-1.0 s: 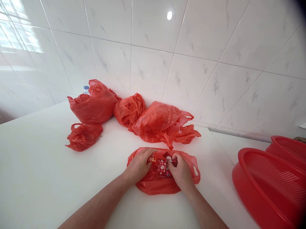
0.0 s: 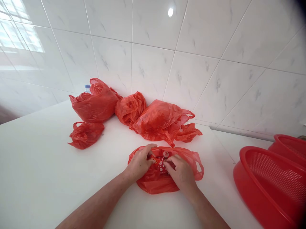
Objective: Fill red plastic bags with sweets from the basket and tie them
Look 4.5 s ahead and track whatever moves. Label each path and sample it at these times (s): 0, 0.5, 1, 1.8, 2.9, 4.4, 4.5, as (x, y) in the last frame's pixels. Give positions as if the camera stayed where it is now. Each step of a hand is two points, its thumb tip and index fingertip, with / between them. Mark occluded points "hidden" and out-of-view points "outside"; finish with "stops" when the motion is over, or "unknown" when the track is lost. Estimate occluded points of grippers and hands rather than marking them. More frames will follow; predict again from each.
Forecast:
orange-red sweet packet with gold lettering: (155, 161) (151, 154) stops
left hand: (152, 160)/(157, 147) (149, 155)/(155, 144) stops
right hand: (167, 161)/(166, 163) (169, 160)/(165, 158) (169, 166)/(166, 159) (174, 159)/(174, 162) (171, 159)/(166, 153) (161, 167)/(158, 156) (161, 168)/(158, 154)

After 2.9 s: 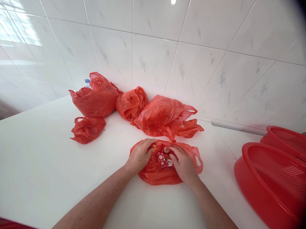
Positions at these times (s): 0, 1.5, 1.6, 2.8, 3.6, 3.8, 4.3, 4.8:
red sweet packet with white dots: (162, 159) (160, 159) (161, 159) (170, 158) (168, 162) (166, 160) (163, 156) (163, 156)
orange-red sweet packet with gold lettering: (154, 148) (154, 149) (153, 148) (151, 149) (159, 155) (161, 156) (160, 158) (159, 161)
left hand: (151, 149)/(158, 141) (150, 150)/(158, 142) (150, 149)/(158, 142) (154, 150)/(157, 142) (159, 155)/(162, 145) (161, 157)/(163, 147) (158, 153)/(160, 159) (158, 157)/(158, 163)
right hand: (173, 154)/(167, 148) (162, 162)/(159, 151) (163, 163)/(159, 150) (166, 159)/(164, 157) (165, 159)/(164, 158) (163, 160)/(164, 164) (163, 162)/(163, 164) (161, 164)/(166, 169)

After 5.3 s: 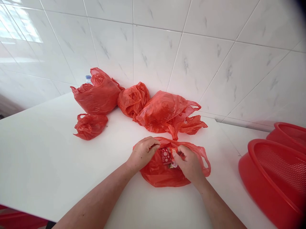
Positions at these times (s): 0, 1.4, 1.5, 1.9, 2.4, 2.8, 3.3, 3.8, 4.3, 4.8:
red sweet packet with white dots: (166, 156) (166, 156) (166, 156) (166, 154) (175, 148) (175, 147) (172, 150) (166, 151) stops
orange-red sweet packet with gold lettering: (174, 152) (160, 152) (159, 152) (158, 151) (158, 150) (158, 152) (159, 154) (160, 157) stops
left hand: (157, 146)/(161, 148) (158, 153)/(159, 155) (155, 151)/(156, 154) (155, 151)/(155, 153) (156, 147)/(161, 146) (159, 150)/(163, 144) (162, 158)/(167, 153) (160, 157)/(166, 150) (157, 154)/(166, 147) (155, 152)/(166, 147)
right hand: (174, 152)/(180, 159) (168, 155)/(166, 155) (169, 153)/(167, 152) (164, 156)/(165, 150) (175, 150)/(175, 146) (175, 148)/(175, 147) (170, 153)/(170, 151) (172, 152)/(168, 149) (172, 162)/(173, 158) (173, 164)/(170, 150)

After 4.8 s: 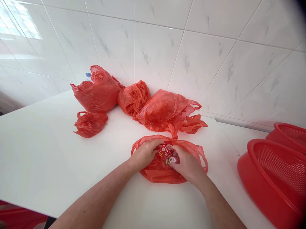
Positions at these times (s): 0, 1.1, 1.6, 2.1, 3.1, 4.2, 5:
red sweet packet with white dots: (164, 150) (164, 151) (165, 150) (172, 148) (165, 152) (162, 154) (157, 148)
maroon sweet packet with gold end and white label: (173, 160) (167, 167) stops
right hand: (172, 162)/(169, 149) (171, 155)/(169, 151) (166, 153)/(167, 156) (174, 149)/(171, 146) (172, 149)/(167, 145) (175, 149)/(171, 142) (166, 154)/(164, 155)

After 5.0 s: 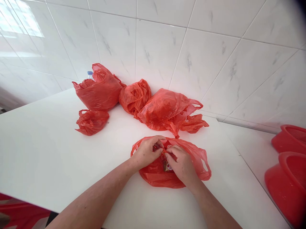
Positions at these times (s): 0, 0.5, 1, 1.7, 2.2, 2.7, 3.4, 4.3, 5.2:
red sweet packet with white dots: (158, 147) (161, 151) (164, 154) (162, 156) (159, 156) stops
orange-red sweet packet with gold lettering: (164, 151) (166, 153) (179, 148) (168, 151) (166, 154) stops
left hand: (160, 150)/(166, 140) (162, 150)/(167, 143) (160, 150)/(168, 145) (153, 152)/(160, 155) (154, 152)/(160, 154) (156, 150)/(163, 150) (155, 151)/(165, 147) stops
right hand: (167, 153)/(165, 154) (165, 155)/(164, 153) (175, 147)/(178, 152) (172, 151)/(173, 158) (171, 153)/(170, 158) (173, 151)/(167, 149) (172, 151)/(168, 146) (175, 149)/(170, 144) (170, 165)/(178, 167)

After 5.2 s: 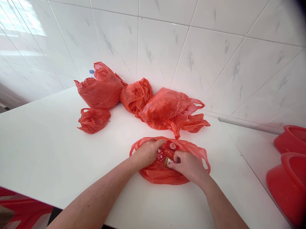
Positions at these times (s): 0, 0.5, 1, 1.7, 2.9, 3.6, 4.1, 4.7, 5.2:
orange-red sweet packet with gold lettering: (168, 153) (168, 153) (168, 153) (168, 153) (168, 153) (168, 153) (167, 155) (168, 155) (169, 163)
maroon sweet packet with gold end and white label: (170, 163) (175, 151) (177, 149) (174, 148) (174, 148) (175, 150) (173, 155) stops
right hand: (171, 164)/(179, 166) (173, 153)/(180, 157) (175, 149)/(181, 154) (174, 148)/(178, 152) (175, 148)/(178, 152) (176, 150)/(176, 151) (169, 155)/(170, 153) (173, 157)/(173, 161) (176, 155)/(173, 155)

